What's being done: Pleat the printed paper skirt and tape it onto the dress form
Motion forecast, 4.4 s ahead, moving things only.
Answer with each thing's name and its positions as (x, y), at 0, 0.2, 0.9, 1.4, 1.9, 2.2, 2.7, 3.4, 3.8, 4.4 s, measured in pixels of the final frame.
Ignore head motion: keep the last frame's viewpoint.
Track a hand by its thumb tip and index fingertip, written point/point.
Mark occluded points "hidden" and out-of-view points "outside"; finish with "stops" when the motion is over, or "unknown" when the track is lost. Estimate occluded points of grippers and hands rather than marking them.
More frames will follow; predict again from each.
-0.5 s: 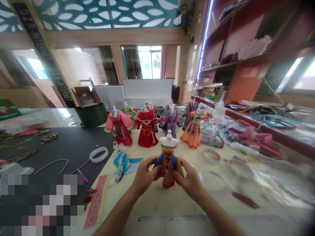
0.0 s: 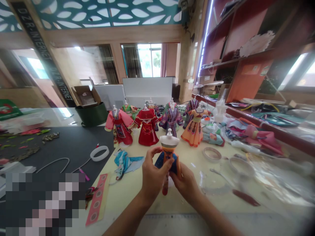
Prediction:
dress form with blue and orange skirt: (168, 161) (167, 159) (167, 151) stops
left hand: (170, 158)/(161, 149) (170, 155)/(164, 149) (167, 143)/(165, 137) (168, 146)/(165, 138) (160, 162)/(155, 151) (121, 157)/(124, 159) (91, 176)/(95, 176) (129, 167)/(130, 172) (168, 186)/(167, 193) (163, 182)/(163, 186)
right hand: (172, 171)/(170, 168) (173, 172)/(170, 172) (171, 172)/(173, 173) (180, 166)/(178, 158) (187, 165)/(186, 154) (189, 162)/(191, 153) (188, 162)/(188, 155) (190, 159)/(188, 155) (203, 157)/(199, 156) (216, 159)/(213, 162)

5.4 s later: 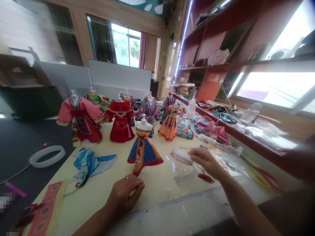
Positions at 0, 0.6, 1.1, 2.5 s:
roll of white tape: (182, 156) (136, 191) (126, 189) (124, 192)
left hand: (141, 183)/(143, 186) (138, 205)/(139, 214) (130, 204)/(134, 197) (132, 206)/(132, 194)
right hand: (191, 155)/(190, 157) (152, 179)/(147, 179) (145, 191)/(138, 187) (144, 193)/(143, 198)

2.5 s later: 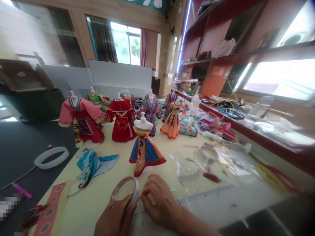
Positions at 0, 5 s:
left hand: (133, 208)/(134, 195) (121, 203)/(122, 205)

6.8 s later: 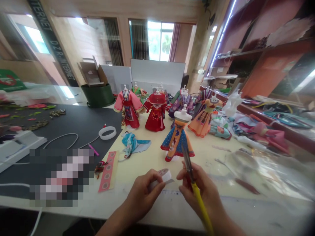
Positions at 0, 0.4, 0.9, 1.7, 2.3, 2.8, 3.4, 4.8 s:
roll of white tape: (164, 177) (162, 179) (163, 181) (161, 177) (154, 176) (150, 176) (157, 172) (154, 169)
yellow and red handled scissors: (192, 180) (182, 187) (179, 180) (176, 173) (174, 173) (176, 174) (176, 178) (175, 178)
left hand: (162, 182)/(160, 185) (163, 187)/(164, 188) (156, 179)/(166, 165) (153, 168)/(157, 158) (158, 188)/(157, 178) (161, 181)/(154, 164) (162, 178)/(160, 175) (158, 177)/(155, 172)
right hand: (182, 184)/(183, 164) (176, 188)/(174, 169) (174, 181)/(174, 168) (171, 175)/(172, 164) (167, 176)/(169, 164) (163, 175)/(170, 165) (163, 178)/(169, 167) (164, 179)/(169, 169)

